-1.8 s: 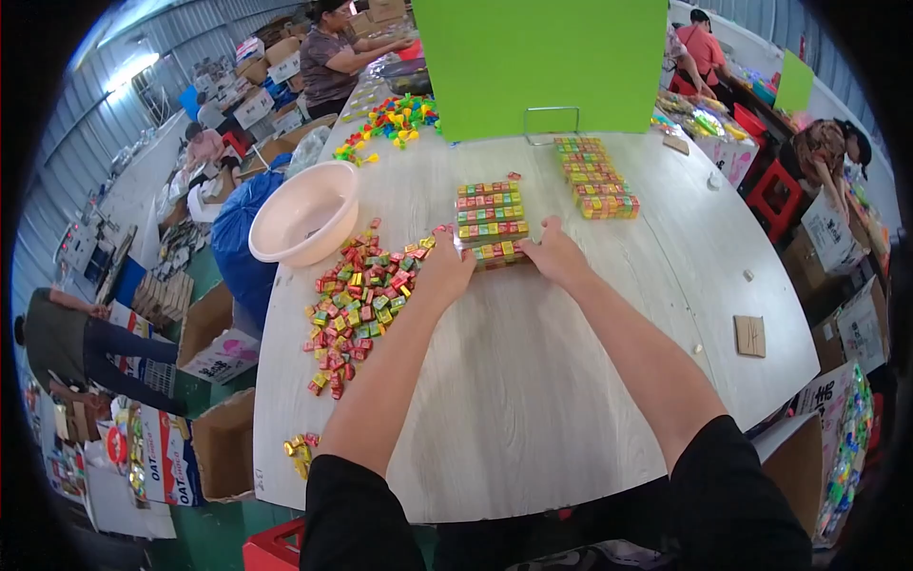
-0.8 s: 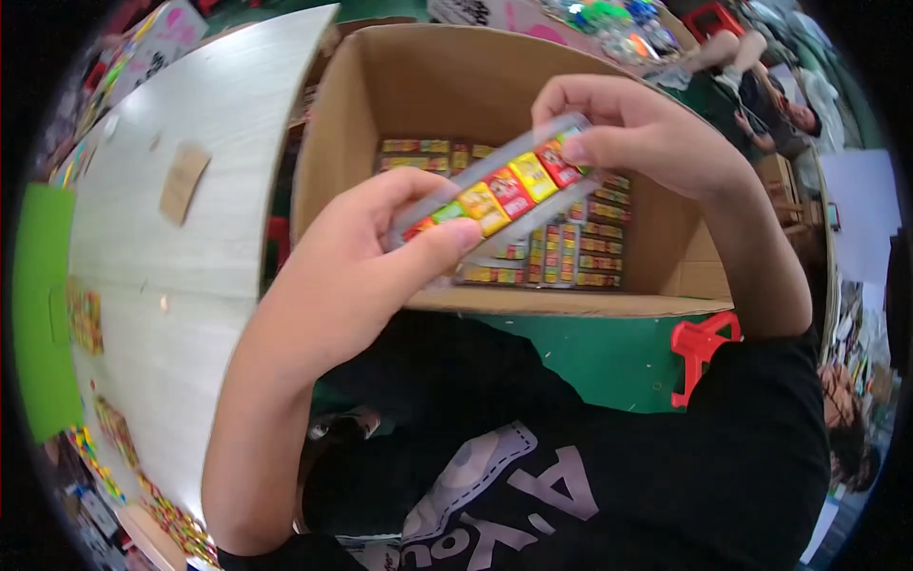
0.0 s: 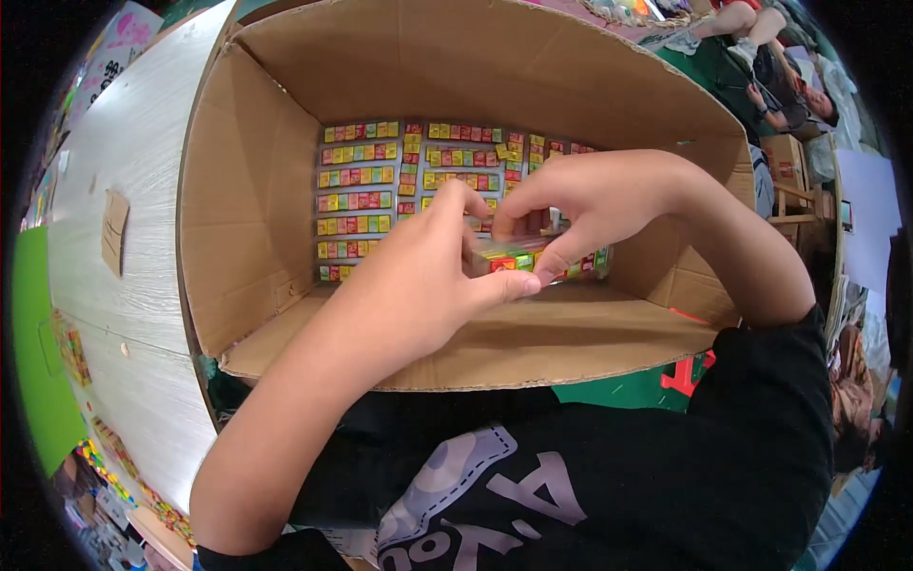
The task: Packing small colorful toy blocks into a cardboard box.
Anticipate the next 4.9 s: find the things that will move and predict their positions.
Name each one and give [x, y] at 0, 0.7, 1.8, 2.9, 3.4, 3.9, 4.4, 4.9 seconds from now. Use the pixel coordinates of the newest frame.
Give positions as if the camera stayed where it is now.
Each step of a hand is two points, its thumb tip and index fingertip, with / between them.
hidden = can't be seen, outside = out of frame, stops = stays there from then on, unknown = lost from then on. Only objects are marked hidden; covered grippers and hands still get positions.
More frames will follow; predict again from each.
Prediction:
clear pack of colorful blocks: [511, 261] [568, 271] [572, 268] hidden hidden [586, 270] stops
clear pack of colorful blocks: hidden hidden hidden [77, 359] [74, 372] [440, 164] [559, 198] [588, 229]
left hand: [520, 282]/[473, 228] [317, 346]/[307, 322] [333, 342]/[314, 345] [84, 371]/[90, 381] [84, 387]/[90, 374] [326, 232]/[338, 179] [329, 292]/[320, 249] [312, 373]/[278, 325]
right hand: [541, 285]/[530, 253] [583, 279]/[576, 263] [587, 275]/[585, 253] [72, 317]/[74, 287] [73, 327]/[86, 311] [557, 154]/[540, 107] [597, 208]/[593, 197] [612, 238]/[616, 230]

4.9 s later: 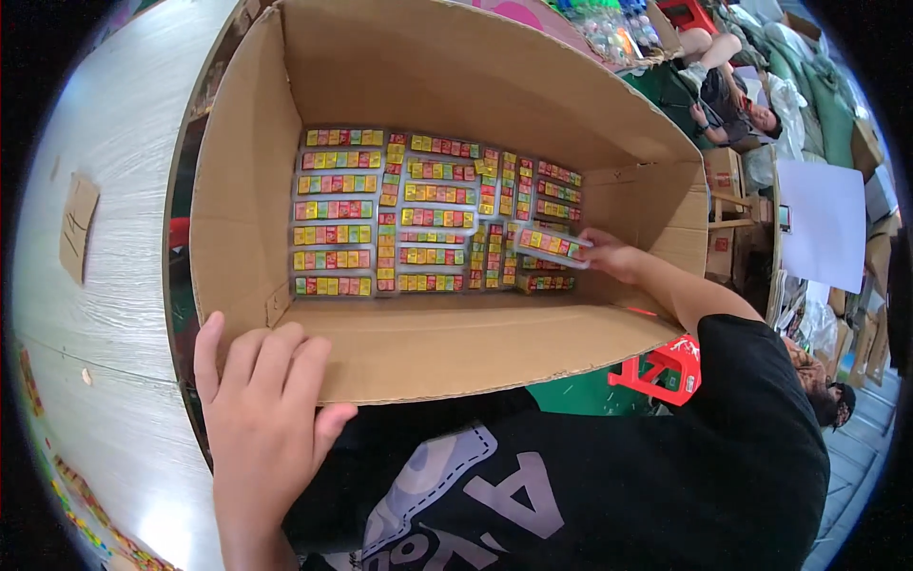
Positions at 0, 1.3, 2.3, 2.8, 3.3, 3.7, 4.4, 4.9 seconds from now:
clear pack of colorful blocks: [551, 246] [554, 231] [545, 225] hidden hidden hidden hidden [556, 226]
clear pack of colorful blocks: [88, 502] [88, 502] [88, 502] [88, 502] [88, 502] [88, 502] [87, 492] [490, 223]
left hand: [359, 396]/[306, 347] [375, 412]/[312, 371] [372, 407]/[315, 371] [391, 382]/[347, 350] [105, 513]/[95, 512] [94, 506]/[99, 516] [103, 508]/[92, 494] [314, 343]/[280, 248]
right hand: [573, 254]/[576, 246] [571, 240]/[574, 232] [561, 244]/[559, 225] [562, 236]/[554, 215] outside [70, 470]/[60, 445] [75, 475]/[77, 447] [576, 216]/[548, 182]

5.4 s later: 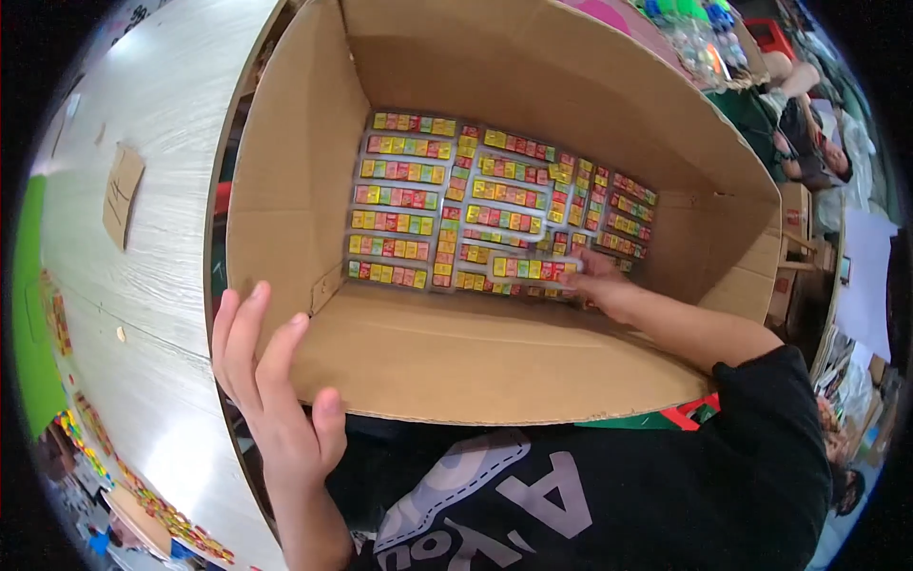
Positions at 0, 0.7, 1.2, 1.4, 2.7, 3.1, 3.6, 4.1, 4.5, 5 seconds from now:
clear pack of colorful blocks: [535, 268] [508, 248] [503, 242] [504, 241] [494, 220] [490, 218] hidden hidden hidden hidden
clear pack of colorful blocks: [96, 423] [96, 423] [96, 423] [96, 423] [96, 423] [96, 423] [96, 423] [96, 423] [105, 392] [108, 397]
right hand: [558, 277]/[559, 264] [528, 254]/[529, 245] [525, 249]/[534, 240] [533, 247]/[546, 240] [491, 246]/[485, 225] [493, 242]/[487, 223] [511, 237]/[502, 214] [56, 375]/[59, 333] [82, 400]/[79, 377] [96, 404]/[96, 380]

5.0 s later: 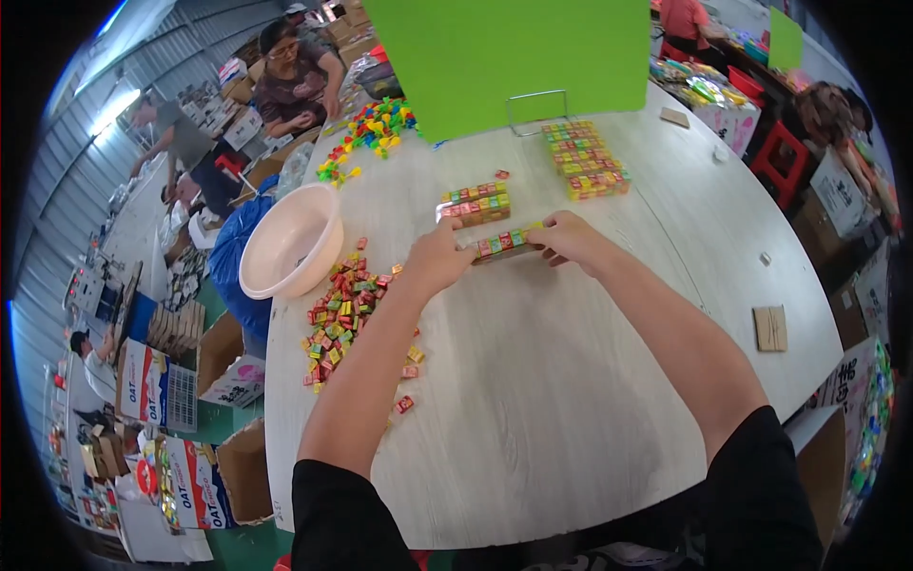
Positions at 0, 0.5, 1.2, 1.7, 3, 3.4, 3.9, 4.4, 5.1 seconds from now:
clear pack of colorful blocks: [505, 243] [765, 378] [744, 566] [718, 563] [691, 534] [708, 526] [714, 512] hidden hidden
left hand: [473, 250]/[454, 227] [746, 381]/[749, 336] [767, 500]/[779, 483] [766, 500]/[775, 487] [767, 503]/[778, 489] [766, 501]/[778, 486] [764, 502]/[776, 487] [734, 464]/[748, 442] [467, 233]/[461, 175]
right hand: [529, 237]/[541, 235] [804, 401]/[789, 386] outside/[755, 565] outside/[727, 564] [693, 550]/[693, 551] [695, 548]/[707, 538] [693, 535]/[699, 525] [795, 493]/[796, 502] [514, 231]/[487, 174]

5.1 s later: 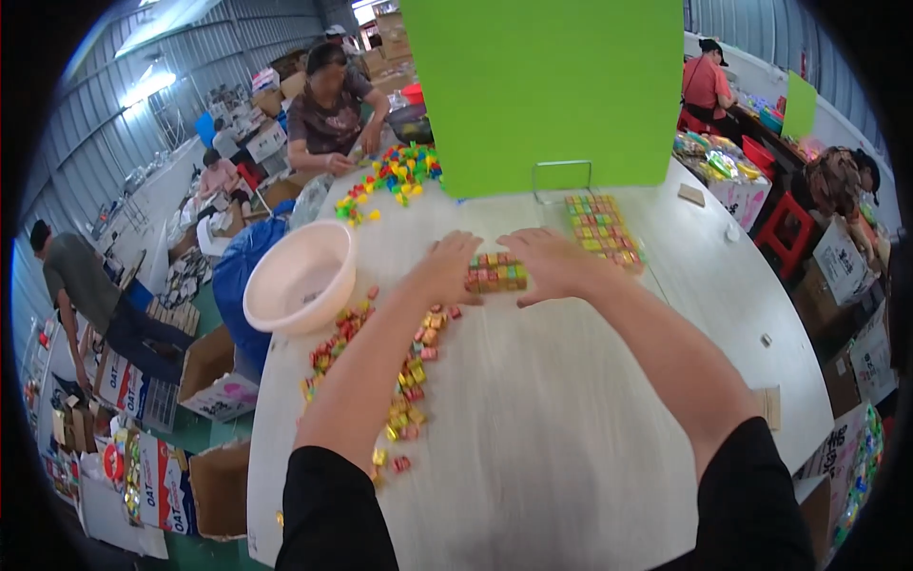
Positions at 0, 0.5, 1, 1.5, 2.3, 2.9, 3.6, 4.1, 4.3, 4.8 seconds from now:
clear pack of colorful blocks: [495, 278] [499, 286] [584, 459] [605, 541] [609, 539] [609, 539] [609, 539] [611, 552] outside hidden
clear pack of colorful blocks: [492, 260] [497, 270] [582, 432] [604, 513] [613, 502] stops
clear pack of colorful blocks: [616, 261] [616, 261] [616, 261] [616, 261] [593, 268] [610, 379] [612, 467] stops
left hand: [472, 299]/[473, 239] [486, 316]/[487, 268] [554, 473]/[564, 406] [575, 536]/[573, 466] [562, 282]/[542, 267] [578, 387]/[564, 372] [529, 487]/[515, 463] [551, 547]/[530, 517] outside/[556, 544] outside/[769, 553]
right hand: [520, 305]/[501, 243] [519, 313]/[503, 269] [596, 466]/[582, 413] [619, 530]/[624, 470] [618, 255]/[632, 253] [640, 373]/[643, 357] [668, 468]/[683, 440] [624, 545]/[656, 505] outside/[668, 542] unknown

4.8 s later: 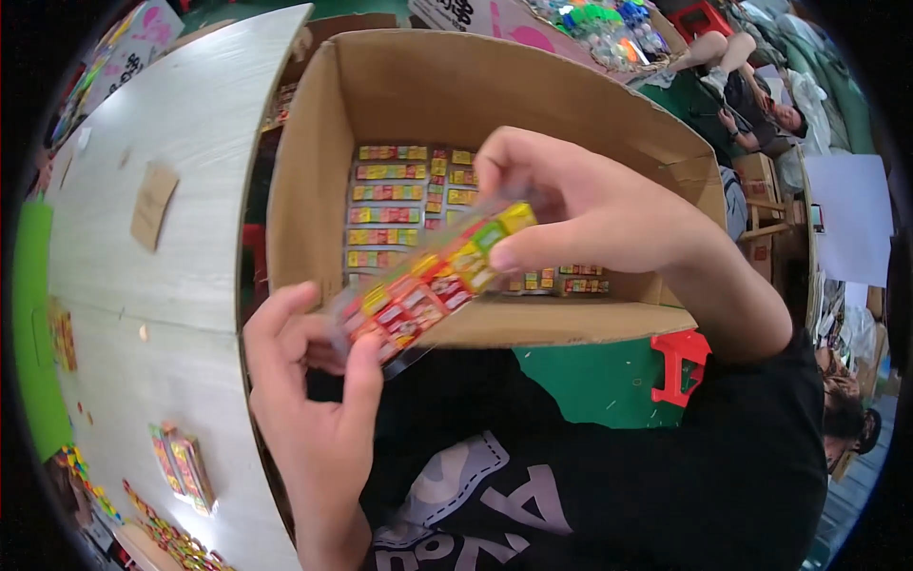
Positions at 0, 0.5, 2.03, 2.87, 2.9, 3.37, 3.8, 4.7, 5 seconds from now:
clear pack of colorful blocks: [432, 283] [541, 270] [480, 289] hidden hidden hidden hidden [482, 258] [482, 258]
clear pack of colorful blocks: [191, 471] [191, 471] [191, 471] [206, 447] [206, 451] [221, 442] [292, 355] [569, 258] [551, 258]
left hand: [365, 342]/[304, 292] [347, 321]/[323, 297] [360, 325]/[349, 299] [207, 497]/[194, 497] [206, 495]/[194, 495] [218, 494]/[202, 487] [241, 441]/[202, 406] [355, 306]/[349, 280] [356, 308]/[355, 282]
right hand: [491, 263]/[487, 204] [564, 262]/[563, 247] [501, 289]/[513, 272] [202, 364]/[211, 342] [193, 391]/[198, 362] [205, 434]/[190, 384] [302, 330]/[293, 293] [597, 245]/[594, 234] [572, 244]/[566, 233]

